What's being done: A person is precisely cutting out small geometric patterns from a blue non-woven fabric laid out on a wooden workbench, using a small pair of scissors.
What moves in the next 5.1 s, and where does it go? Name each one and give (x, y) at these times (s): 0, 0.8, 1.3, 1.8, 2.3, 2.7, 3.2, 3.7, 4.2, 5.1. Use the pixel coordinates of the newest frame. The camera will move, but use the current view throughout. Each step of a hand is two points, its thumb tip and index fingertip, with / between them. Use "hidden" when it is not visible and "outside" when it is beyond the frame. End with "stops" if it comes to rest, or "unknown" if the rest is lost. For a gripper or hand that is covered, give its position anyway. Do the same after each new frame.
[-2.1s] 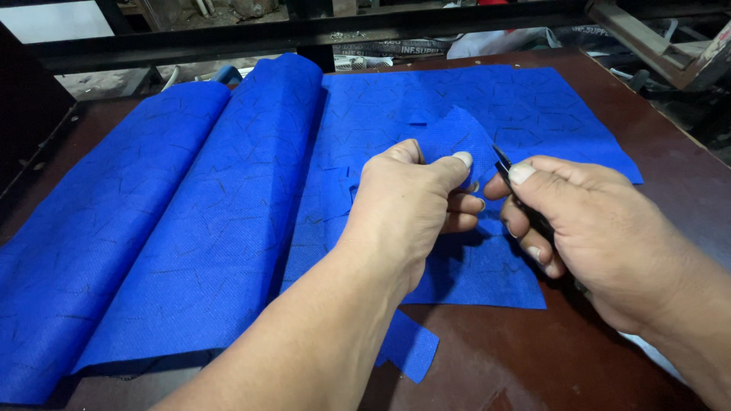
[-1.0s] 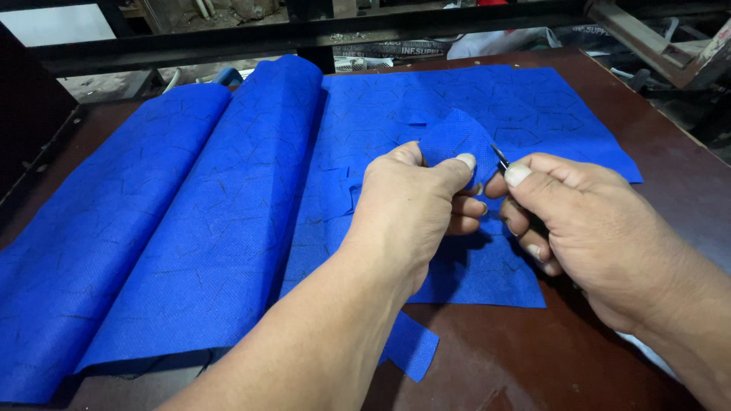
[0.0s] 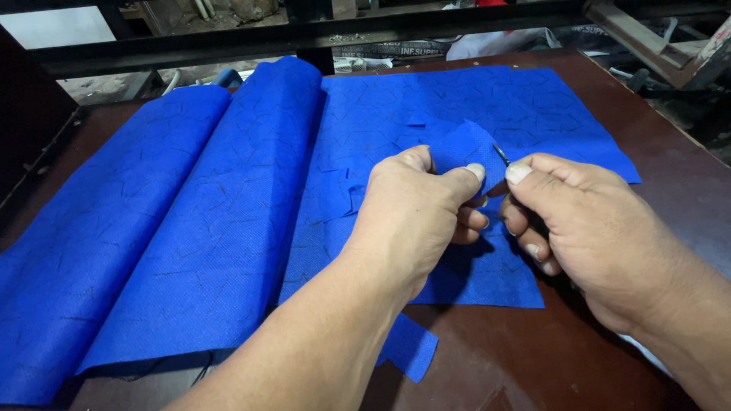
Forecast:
black thread snips: (532, 211) (533, 211) (534, 209) (560, 191) (555, 189) (557, 192) (527, 232) (517, 221) stops
small blue fabric piece: (466, 156) (473, 160) (477, 165) (499, 179) (504, 146) (489, 146) (455, 142) (457, 141) (462, 141) (466, 142)
left hand: (482, 170)/(468, 178) (487, 174)/(466, 188) (495, 180)/(487, 192) (485, 187)/(485, 166) (504, 149)/(486, 164) (484, 158)/(456, 176) (456, 146)/(424, 162) (456, 148)/(429, 167) (461, 151)/(431, 164) (466, 152)/(435, 172)
right hand: (512, 170)/(514, 218) (515, 169)/(516, 211) (516, 168)/(518, 205) (514, 173)/(523, 169) (511, 163)/(530, 155) (514, 159)/(523, 154) (506, 171)/(474, 210) (498, 173)/(489, 217) stops

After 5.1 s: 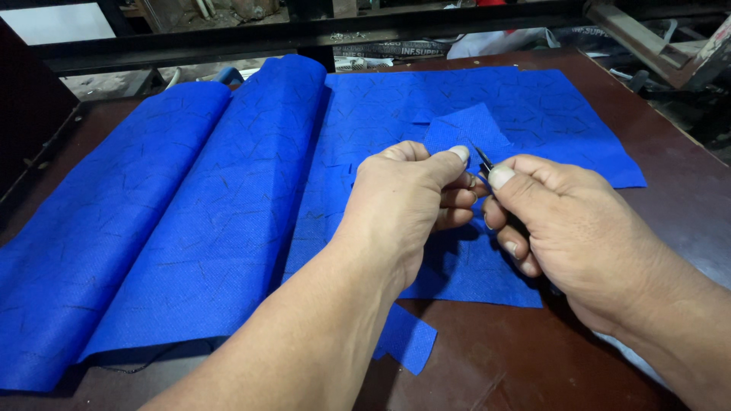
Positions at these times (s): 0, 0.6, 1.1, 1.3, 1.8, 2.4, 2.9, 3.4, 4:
black thread snips: (515, 215) (517, 214) (516, 215) (526, 226) (565, 225) (532, 222) stops
small blue fabric piece: (466, 137) (475, 141) (471, 144) (452, 142) (464, 152) (471, 151) (475, 153) stops
left hand: (466, 148)/(435, 167) (479, 153)/(442, 170) (467, 160)/(443, 164) (452, 155)/(427, 149) (453, 148)/(442, 144) (458, 142)/(453, 165) (459, 147)/(455, 169) stops
right hand: (496, 170)/(492, 215) (499, 165)/(490, 211) (499, 169)/(494, 218) (508, 169)/(488, 206) (520, 164)/(478, 220) (502, 177)/(505, 236) (501, 179)/(478, 216) (503, 176)/(502, 238) (503, 180)/(502, 228)

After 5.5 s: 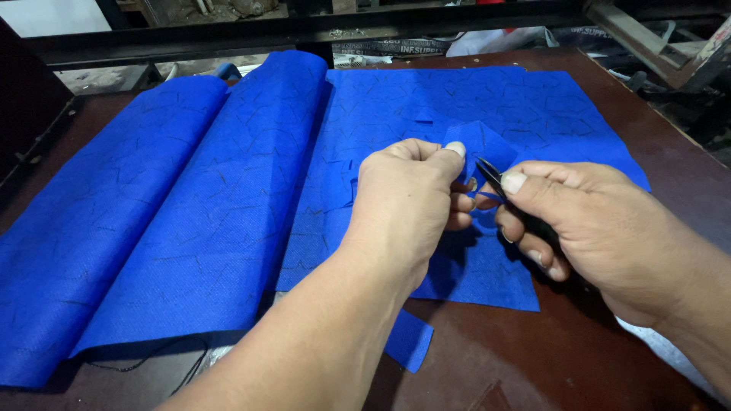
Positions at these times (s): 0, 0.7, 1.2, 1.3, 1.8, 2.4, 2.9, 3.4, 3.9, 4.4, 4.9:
left hand: (461, 143)/(457, 163) (462, 141)/(458, 160) (466, 148)/(468, 170) (466, 148)/(467, 172) (455, 145)/(449, 151) (470, 148)/(451, 155) (461, 155)/(451, 154) (477, 155)/(454, 152) (476, 152)/(462, 162) (474, 156)/(462, 156) (459, 138)/(448, 136)
right hand: (506, 174)/(508, 223) (504, 176)/(504, 225) (504, 174)/(509, 227) (502, 175)/(507, 224) (508, 174)/(505, 228) (508, 175)/(502, 215) (509, 173)/(503, 222) (507, 174)/(504, 221) (507, 175)/(505, 223) (505, 177)/(504, 221) (529, 164)/(491, 193)

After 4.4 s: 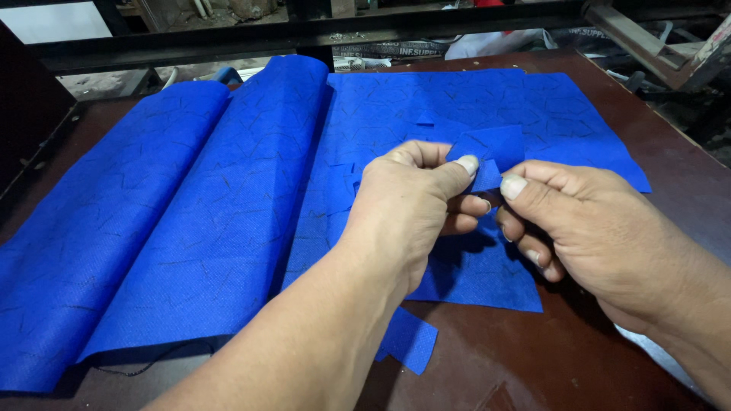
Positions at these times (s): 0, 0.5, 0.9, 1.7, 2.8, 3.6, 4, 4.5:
left hand: (474, 159)/(462, 158) (459, 141)/(449, 139) (460, 163)/(452, 149) (473, 155)/(462, 156) (485, 158)/(478, 165) (494, 157)/(480, 167) (493, 159)/(484, 169) (486, 165)/(481, 169)
right hand: (505, 179)/(505, 223) (529, 167)/(492, 195) (521, 174)/(498, 210) (513, 168)/(499, 224) (511, 172)/(506, 222) stops

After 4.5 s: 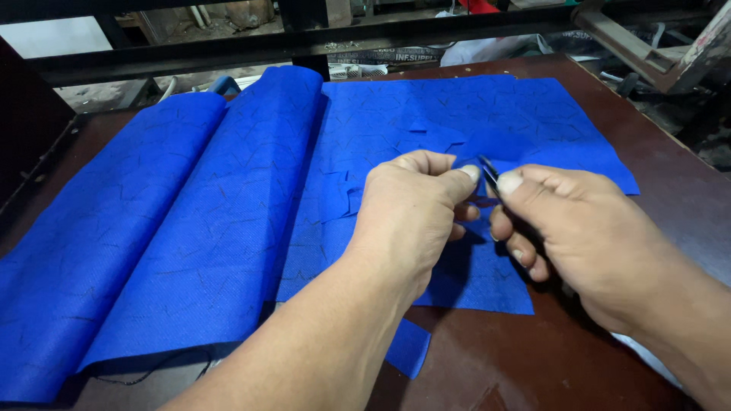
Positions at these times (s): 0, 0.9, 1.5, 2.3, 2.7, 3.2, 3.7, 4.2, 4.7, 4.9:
black thread snips: (522, 225) (543, 217) (528, 222) stops
small blue fabric piece: (480, 162) (467, 168) (465, 175) (471, 173) (479, 177) stops
left hand: (476, 171)/(471, 175) (445, 170)/(455, 146) (457, 155)/(459, 160) (451, 149)/(460, 161) (465, 160)/(466, 173) (464, 160)/(463, 175) stops
right hand: (503, 174)/(499, 228) (538, 165)/(496, 183) (504, 168)/(475, 202) (509, 182)/(499, 243) (504, 177)/(500, 224) (503, 179)/(504, 222) stops

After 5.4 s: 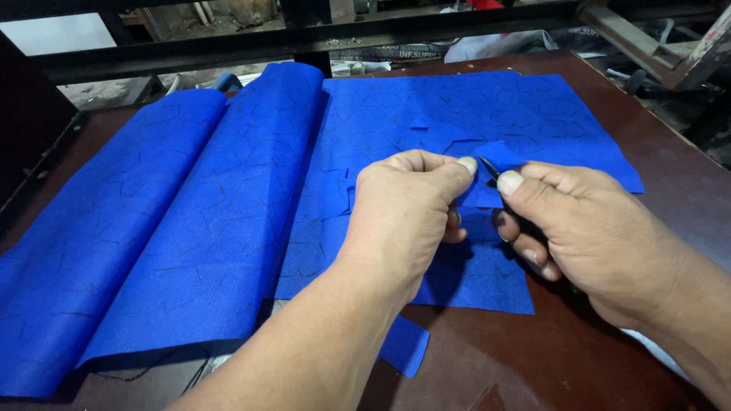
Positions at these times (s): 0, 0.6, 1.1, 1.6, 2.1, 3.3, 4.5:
black thread snips: (527, 223) (526, 224) (527, 225) (535, 217) (537, 224) (531, 205) (511, 219)
small blue fabric piece: (481, 182) (481, 187) (481, 192) (427, 152) (428, 144) (462, 168) (440, 165)
left hand: (472, 160)/(464, 178) (477, 163)/(466, 181) (480, 166)/(467, 187) (413, 151)/(399, 130) (402, 164)/(399, 127) (453, 164)/(445, 174) (442, 164)/(423, 152)
right hand: (502, 178)/(505, 221) (502, 179)/(507, 227) (500, 175)/(509, 231) (525, 161)/(491, 188) (515, 166)/(490, 204) (517, 131)/(490, 164) (493, 165)/(454, 184)

